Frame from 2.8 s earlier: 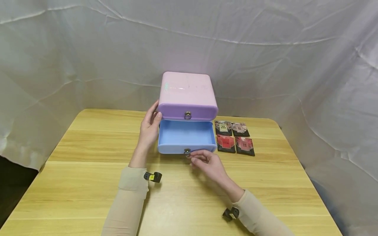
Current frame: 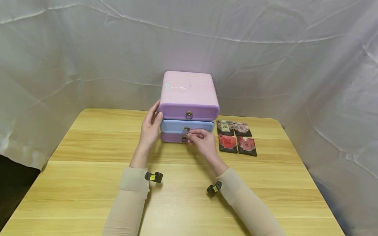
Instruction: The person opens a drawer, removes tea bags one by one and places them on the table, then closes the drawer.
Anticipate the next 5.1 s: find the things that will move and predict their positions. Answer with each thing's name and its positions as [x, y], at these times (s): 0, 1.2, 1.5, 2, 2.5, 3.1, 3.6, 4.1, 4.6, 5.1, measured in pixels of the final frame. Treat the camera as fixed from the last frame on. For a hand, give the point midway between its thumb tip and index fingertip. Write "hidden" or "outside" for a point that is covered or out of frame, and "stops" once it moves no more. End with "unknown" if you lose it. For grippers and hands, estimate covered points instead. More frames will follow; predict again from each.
purple plastic drawer: [182, 138] [182, 138] [182, 138] [182, 138] [182, 138] [183, 137] [184, 138] [184, 140] [184, 143] [184, 146]
right hand: [190, 134] [190, 132] [191, 133] [190, 141] [189, 141] [188, 143] [186, 143] [186, 147] [186, 153] [186, 158]

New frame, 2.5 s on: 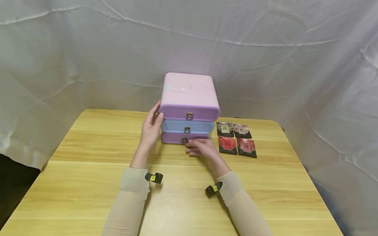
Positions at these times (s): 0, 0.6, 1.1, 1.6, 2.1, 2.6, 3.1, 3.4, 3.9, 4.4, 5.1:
purple plastic drawer: [184, 138] [184, 138] [184, 139] [184, 141] [184, 143] [184, 147] [184, 149] stops
right hand: [189, 142] [188, 143] [186, 144] [186, 147] [186, 154] [187, 159] [187, 164] [187, 167] [187, 169] stops

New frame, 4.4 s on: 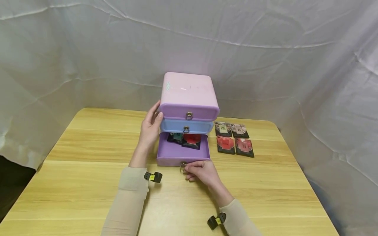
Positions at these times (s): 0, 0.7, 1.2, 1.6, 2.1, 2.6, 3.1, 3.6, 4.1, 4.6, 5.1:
right hand: [186, 168] [188, 170] [193, 162] [198, 150] [195, 146] [193, 145] [192, 148] [192, 148] [193, 148] [193, 146] [194, 143]

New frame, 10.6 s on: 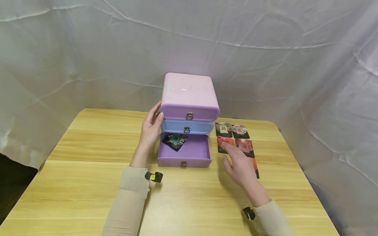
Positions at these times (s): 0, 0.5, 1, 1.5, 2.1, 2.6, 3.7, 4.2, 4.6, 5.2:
right hand: [224, 150] [204, 145] [190, 146] [178, 146] [174, 149] [174, 148] [176, 148] [178, 148] [177, 148] [182, 146]

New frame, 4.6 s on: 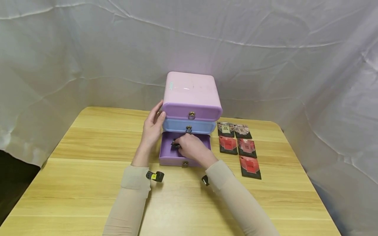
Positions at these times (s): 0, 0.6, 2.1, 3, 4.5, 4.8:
green and black tea bag: [176, 145] [180, 147] [192, 144] [214, 144] [229, 161] [229, 161]
right hand: [179, 147] [183, 146] [197, 146] [220, 150] [232, 165] [231, 167]

